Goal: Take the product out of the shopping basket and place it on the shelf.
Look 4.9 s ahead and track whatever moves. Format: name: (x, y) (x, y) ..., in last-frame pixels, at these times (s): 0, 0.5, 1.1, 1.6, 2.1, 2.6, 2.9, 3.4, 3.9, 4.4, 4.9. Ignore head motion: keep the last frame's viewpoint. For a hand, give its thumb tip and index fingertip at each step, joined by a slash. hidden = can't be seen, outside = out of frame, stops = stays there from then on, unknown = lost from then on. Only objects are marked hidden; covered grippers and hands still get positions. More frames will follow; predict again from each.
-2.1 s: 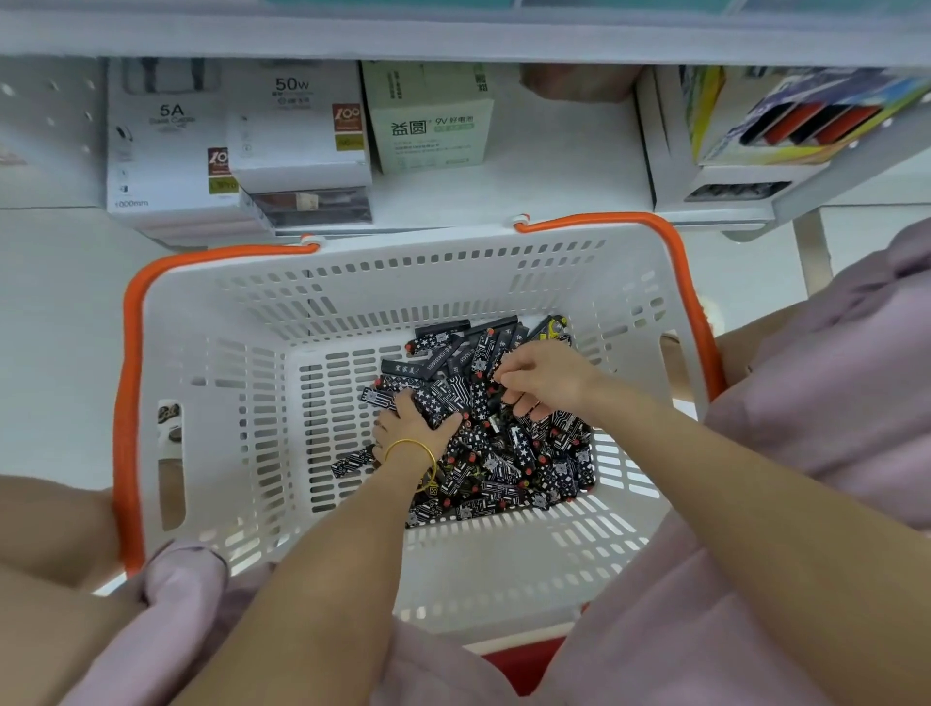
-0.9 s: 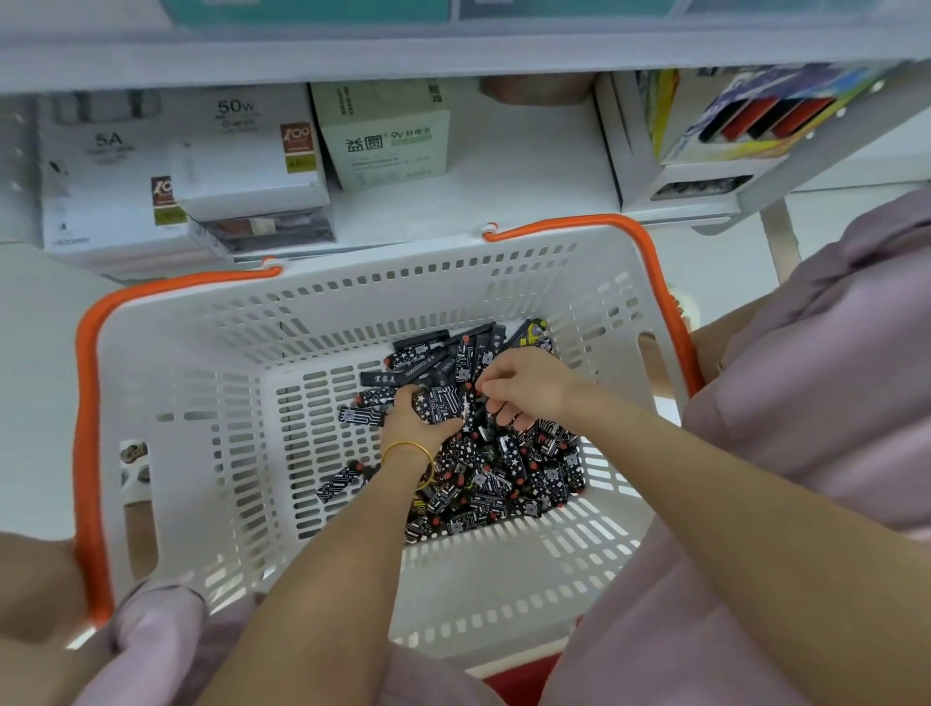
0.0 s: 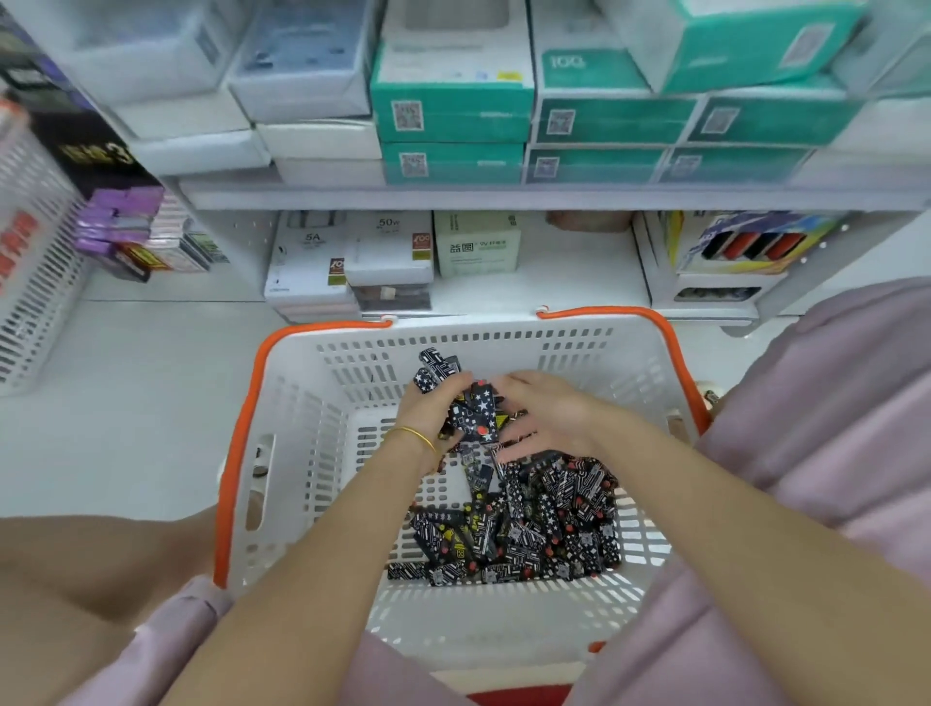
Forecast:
bunch of patterned lighters: (460, 396) (414, 282) (330, 131) outside hidden hidden hidden hidden hidden hidden hidden
black lighter with white stars: hidden hidden (460, 137) outside outside outside outside outside outside outside outside
black and white maze-pattern lighter: hidden hidden (269, 41) outside hidden hidden hidden hidden hidden hidden hidden
black lighter with white diamonds: hidden hidden (376, 193) outside hidden outside outside hidden hidden outside outside
left hand: (476, 374)/(451, 377) (442, 245)/(411, 247) (388, 76)/(373, 65) outside unknown
right hand: (485, 386)/(486, 388) (446, 305)/(449, 292) (451, 119)/(450, 85) outside unknown

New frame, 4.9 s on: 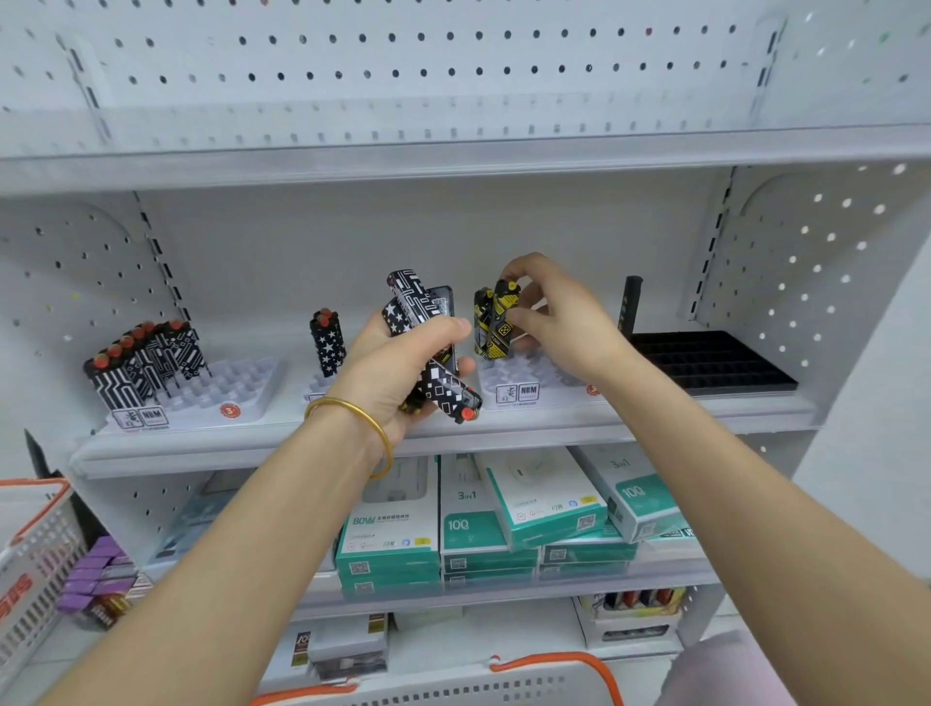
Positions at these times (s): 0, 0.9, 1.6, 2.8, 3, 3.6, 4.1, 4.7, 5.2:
bunch of patterned lighters: (432, 345) (428, 349) (427, 352) (402, 377) (396, 364) (414, 353) (415, 360) (433, 367) (434, 369)
yellow and black lighter: (502, 319) (484, 324) (481, 324) (473, 309) (473, 309) hidden hidden hidden hidden
grey and yellow patterned lighter: (441, 306) (436, 309) (434, 309) (476, 336) (462, 348) (495, 331) (493, 319) (483, 328) (480, 340)
black and white maze-pattern lighter: (413, 298) (413, 302) (411, 305) (383, 327) (371, 313) (395, 304) (400, 314) (422, 320) (422, 322)
black lighter with white diamonds: (451, 393) (449, 393) (450, 399) (425, 428) (424, 411) (443, 403) (441, 407) (455, 415) (455, 417)
black lighter with white stars: hidden hidden hidden hidden hidden hidden (383, 333) (403, 339) (405, 339)
left hand: (469, 315)/(445, 306) (469, 318)/(443, 308) (470, 319)/(443, 310) (448, 346)/(431, 332) (436, 330)/(417, 315) (455, 319)/(436, 303) (458, 329)/(435, 310) (477, 338)/(454, 325) (477, 338)/(454, 323)
right hand: (511, 305)/(498, 277) (483, 288)/(482, 274) (482, 312)/(495, 252) (501, 307)/(503, 302) (491, 340)/(490, 330) (500, 366)/(484, 303) (502, 322)/(495, 276) (496, 304)/(474, 280) (482, 317)/(465, 298)

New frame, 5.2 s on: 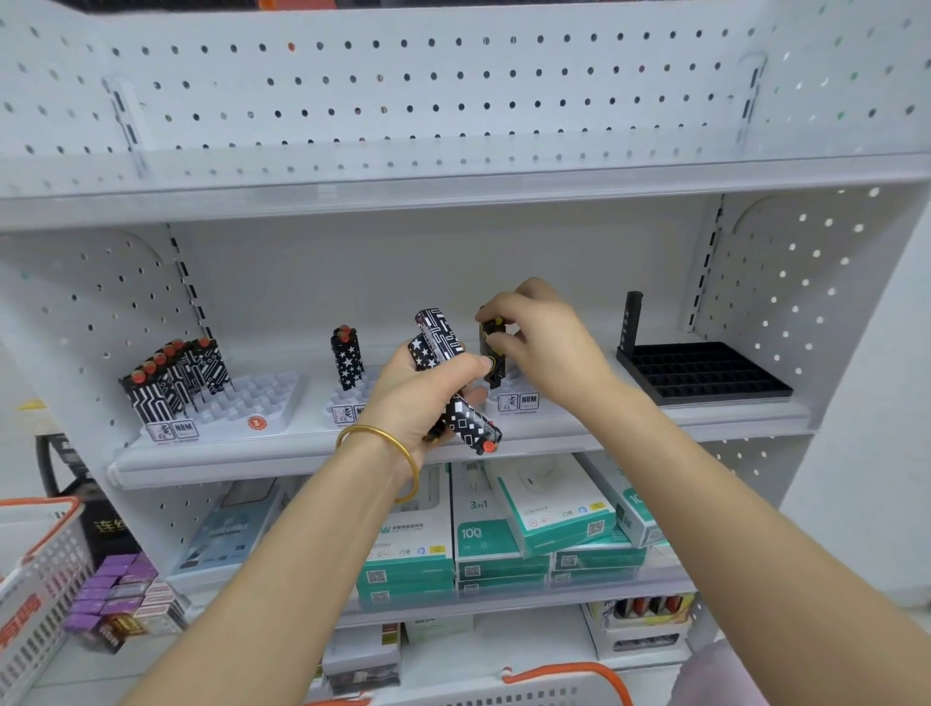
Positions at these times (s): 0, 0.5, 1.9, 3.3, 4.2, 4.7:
bunch of patterned lighters: (451, 380) (459, 399) (389, 387) (309, 415) (148, 451) (157, 441)
black and white maze-pattern lighter: (439, 336) (454, 347) (425, 360) (368, 353) (215, 367) (217, 360)
black lighter with white diamonds: (471, 425) (479, 451) (409, 421) (323, 454) (181, 489) (194, 475)
black lighter with white stars: (423, 352) (435, 364) (361, 343) hidden hidden hidden
left hand: (491, 351)/(469, 337) (509, 368)/(491, 344) (413, 347)/(405, 320) (330, 392)/(335, 368) (168, 413)/(164, 386) (178, 389)/(169, 371)
right hand: (494, 331)/(477, 313) (450, 331)/(442, 308) (428, 379)/(427, 347) (359, 331)/(357, 311) (203, 348)/(193, 333) (230, 348)/(202, 342)

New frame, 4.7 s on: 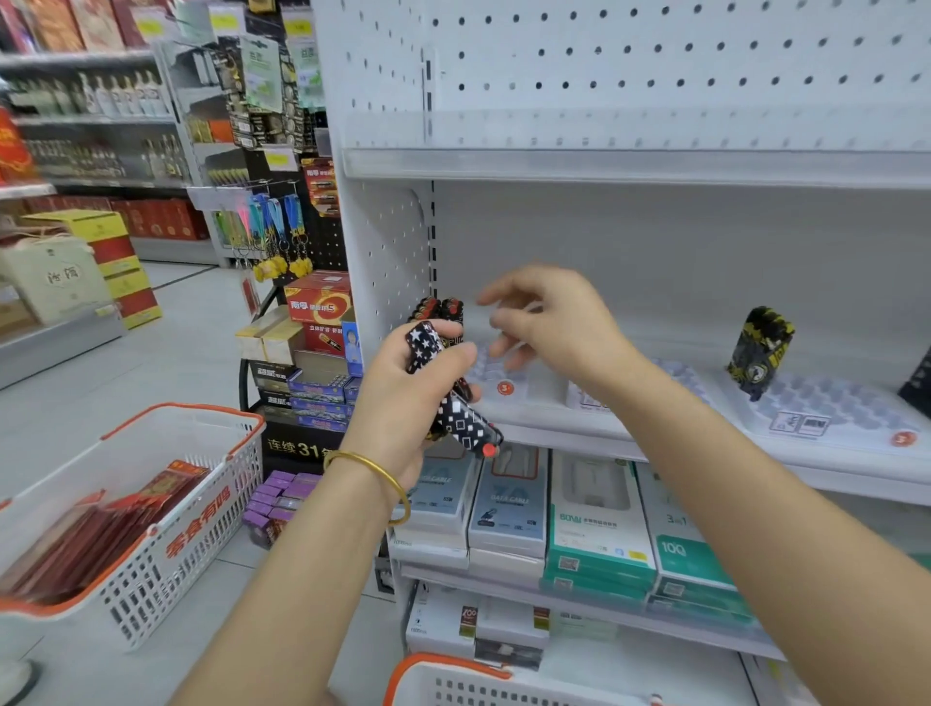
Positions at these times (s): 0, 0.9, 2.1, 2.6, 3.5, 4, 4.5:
bunch of patterned lighters: (448, 387) (517, 458) (459, 433) (438, 454) (437, 442) (433, 435) (493, 422)
black lighter with white diamonds: (470, 426) (578, 453) (502, 333) (446, 330) stops
black lighter with white stars: hidden hidden (469, 433) (448, 454) (449, 439) (484, 419) (592, 403)
yellow and grey lettered lighter: hidden hidden hidden hidden hidden (445, 426) (504, 419)
black lighter with white dots and shapes: hidden hidden (444, 427) (424, 448) (419, 440) (417, 434) (475, 422)
left hand: (473, 343)/(466, 325) (564, 459)/(559, 424) (499, 450)/(489, 399) (485, 474)/(469, 435) (483, 462)/(465, 406) (490, 444)/(453, 393) (530, 423)/(514, 390)
right hand: (504, 312)/(481, 302) (583, 436)/(574, 403) (508, 316)/(502, 297) (450, 309)/(438, 294) (462, 310)/(439, 293) (490, 389)/(496, 390) (597, 406)/(571, 351)

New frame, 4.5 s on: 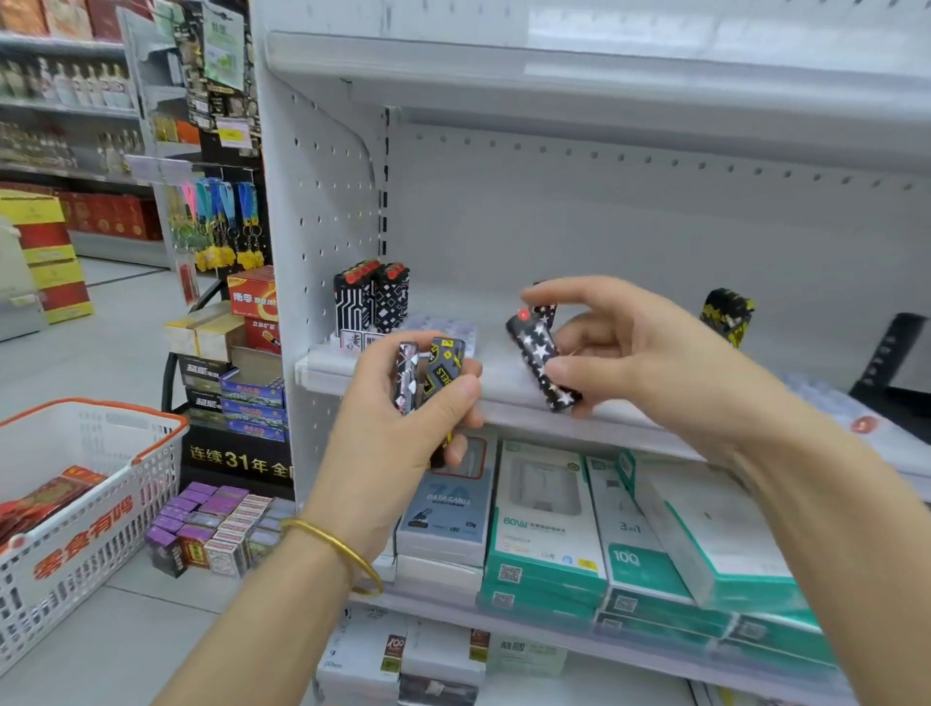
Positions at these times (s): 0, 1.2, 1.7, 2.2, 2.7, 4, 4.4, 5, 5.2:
bunch of patterned lighters: (428, 378) (475, 380) (495, 395) (692, 301) (697, 351) (687, 335) (685, 332) (684, 332) (688, 321)
black lighter with white stars: (543, 358) (546, 328) (554, 313) stops
yellow and grey lettered lighter: (441, 376) (489, 383) (537, 392) (785, 333) (756, 335) (742, 337) (741, 338) (733, 344) (731, 345)
black lighter with white dots and shapes: (406, 377) (457, 375) (499, 394) (730, 298) (729, 350) (718, 333) (716, 330) (714, 330) (720, 319)
left hand: (472, 382)/(455, 341) (503, 391)/(507, 336) (554, 416)/(548, 372) (722, 330)/(732, 296) (677, 366)/(720, 352) (672, 355)/(711, 343) (672, 355)/(706, 339) (671, 355)/(704, 338) (689, 334)/(705, 317)
right hand: (549, 367)/(522, 301) (540, 298)/(536, 290) (548, 366)/(533, 358) (794, 341)/(781, 278) (769, 330)/(777, 281) (759, 319)/(745, 280) (757, 317)/(740, 278) (756, 331)/(732, 298) (757, 324)/(728, 289)

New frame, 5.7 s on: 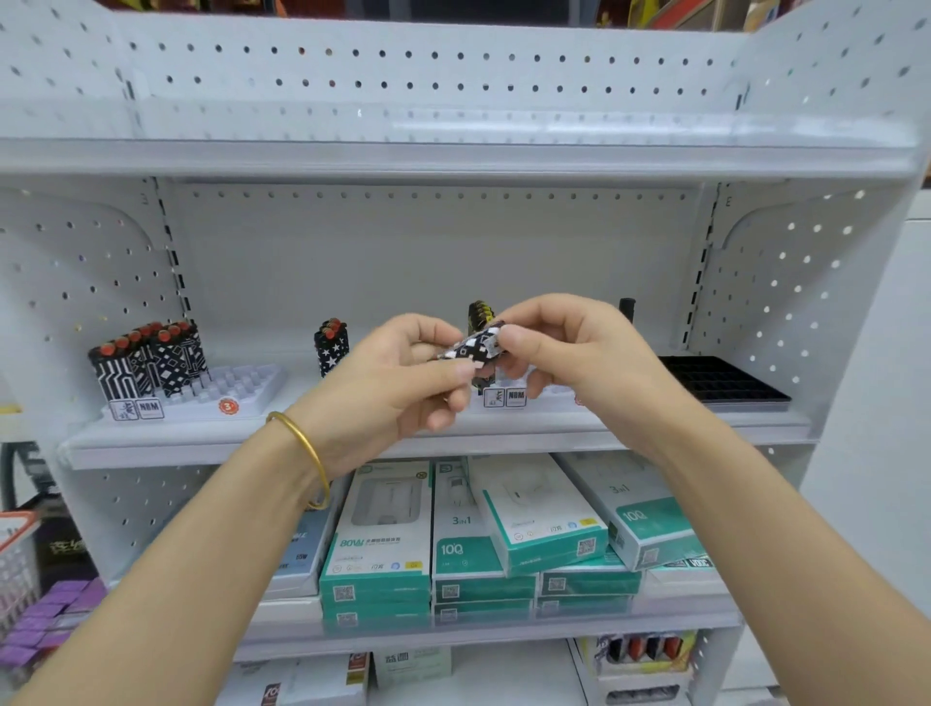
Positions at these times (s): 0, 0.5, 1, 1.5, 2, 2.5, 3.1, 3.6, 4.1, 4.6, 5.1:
black lighter with white dots and shapes: (474, 348) (419, 398) (283, 411) (143, 351) (142, 369) (69, 381) hidden hidden hidden hidden hidden
left hand: (477, 372)/(463, 343) (392, 378)/(410, 333) (271, 379)/(250, 343) (158, 447)/(175, 417) (155, 446)/(170, 416) (186, 529)/(217, 484) outside outside outside outside outside
right hand: (500, 337)/(489, 338) (453, 402)/(452, 394) (299, 406)/(281, 340) (174, 330)/(157, 310) (176, 345)/(155, 334) (216, 436)/(170, 430) outside outside outside outside outside

